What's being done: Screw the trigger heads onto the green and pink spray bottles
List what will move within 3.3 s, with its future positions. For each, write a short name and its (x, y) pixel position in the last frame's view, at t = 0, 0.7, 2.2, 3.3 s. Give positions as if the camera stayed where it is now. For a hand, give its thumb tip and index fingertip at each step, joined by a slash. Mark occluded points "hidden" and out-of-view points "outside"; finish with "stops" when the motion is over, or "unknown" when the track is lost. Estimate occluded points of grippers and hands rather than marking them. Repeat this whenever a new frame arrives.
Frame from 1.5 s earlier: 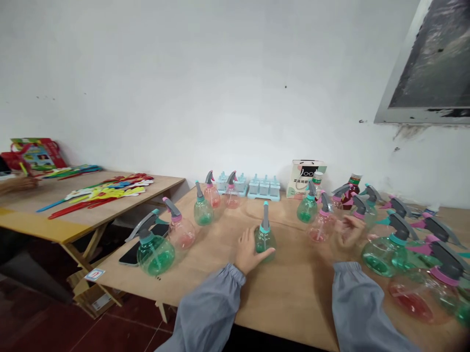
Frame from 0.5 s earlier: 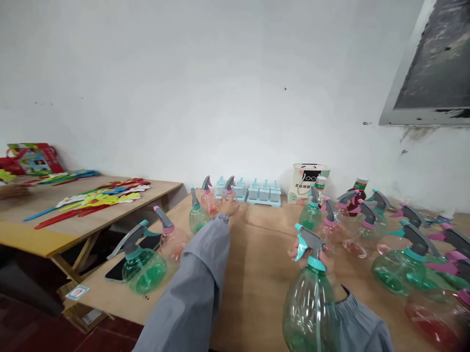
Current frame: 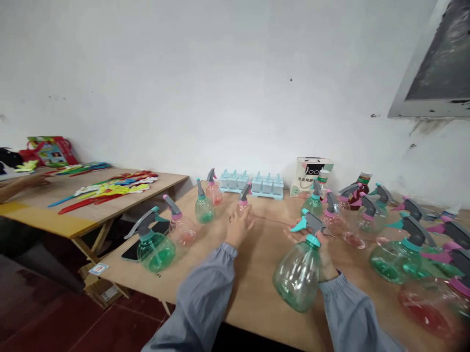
green spray bottle: (300, 269) (317, 253) (345, 253) (345, 253)
pink spray bottle: (243, 209) (248, 218) (293, 256) (299, 278)
green spray bottle: (155, 247) (155, 247) (155, 247) (250, 236)
left hand: (252, 222)/(250, 206) (254, 231)/(255, 213) (150, 238)/(97, 241) (254, 239)/(245, 228)
right hand: (320, 225)/(294, 213) (326, 232)/(323, 230) (295, 229)/(295, 226) (306, 231)/(297, 225)

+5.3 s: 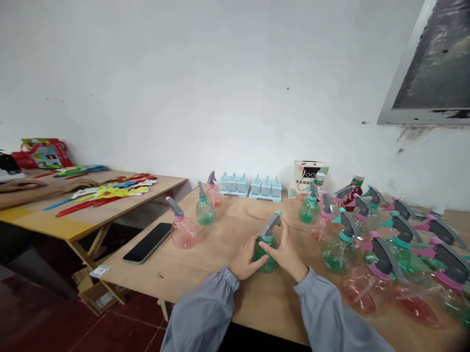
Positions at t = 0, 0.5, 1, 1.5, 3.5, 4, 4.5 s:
green spray bottle: (267, 250) (282, 251) hidden hidden (285, 207) stops
pink spray bottle: (183, 229) (182, 228) (185, 225) (188, 225) (237, 258) (255, 256) (261, 249)
left hand: (267, 256)/(264, 236) (188, 226)/(174, 225) (195, 223)/(178, 218) (196, 225)/(182, 218) (239, 224)/(237, 224) (255, 223)/(253, 220) (261, 221)/(258, 224)
right hand: (260, 241)/(274, 218) (293, 222)/(288, 226) unknown

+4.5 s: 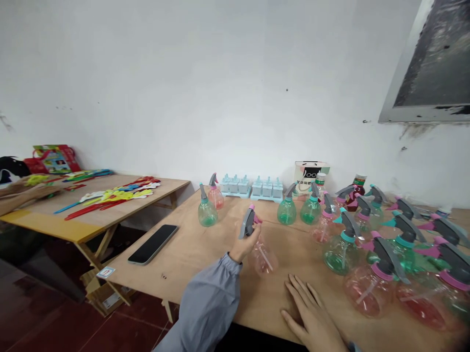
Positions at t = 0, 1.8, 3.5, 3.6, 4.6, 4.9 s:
pink spray bottle: (261, 250) (293, 229) stops
green spray bottle: (207, 210) (240, 242) (299, 276) stops
pink spray bottle: (215, 196) (215, 196) (215, 196) (215, 196) (231, 225) (242, 239)
left hand: (261, 222)/(258, 225) (238, 208)/(239, 214) (328, 264)/(310, 237) (330, 275)/(310, 232) (234, 210)/(232, 201) (232, 209)/(234, 216)
right hand: (285, 311)/(284, 283) (285, 311)/(285, 283) (295, 294)/(314, 267) (297, 292)/(314, 267) (299, 297)/(310, 271) (299, 295)/(310, 269)

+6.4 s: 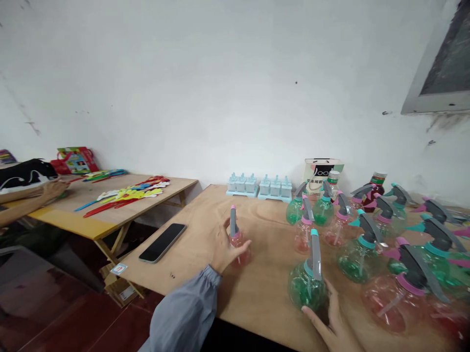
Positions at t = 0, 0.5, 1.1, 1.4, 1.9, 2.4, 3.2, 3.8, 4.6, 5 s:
green spray bottle: (308, 283) (305, 284) (292, 298) (266, 278) (257, 295) (255, 301) (209, 251) (210, 212) stops
pink spray bottle: (238, 243) (231, 220) (224, 197) stops
right hand: (310, 303)/(325, 272) (308, 306)/(318, 276) (300, 327)/(302, 284) (304, 311)/(304, 284) (299, 315)/(299, 289) (298, 317)/(298, 290) (297, 318)/(296, 295) (297, 317)/(296, 296) (297, 318)/(294, 295) (300, 315)/(299, 290)

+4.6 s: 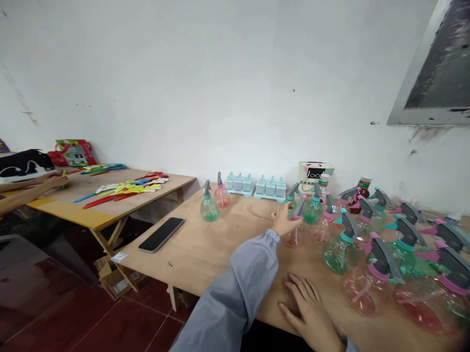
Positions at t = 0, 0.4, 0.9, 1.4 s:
pink spray bottle: (294, 229) (289, 235) (260, 249) (248, 250)
left hand: (307, 222)/(295, 202) (298, 228)/(292, 221) (260, 225)/(264, 214) (244, 221)/(256, 216)
right hand: (283, 303)/(282, 284) (286, 299)/(287, 278) (277, 254)/(268, 240) (278, 209)/(299, 207)

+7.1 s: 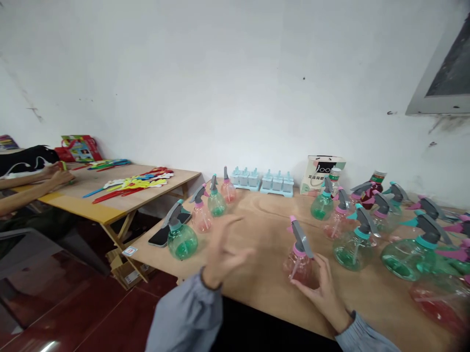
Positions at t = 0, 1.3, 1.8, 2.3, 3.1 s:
green spray bottle: (353, 246) (353, 246) (346, 247) (340, 248) (309, 254)
pink spray bottle: (300, 262) (272, 269) (267, 259) (242, 230) (248, 194)
left hand: (250, 251)/(236, 214) (273, 226)/(274, 230) (268, 222)/(268, 225) (255, 224)/(243, 207) (254, 192)/(238, 185)
right hand: (295, 275)/(309, 252) (343, 252)/(364, 238) unknown

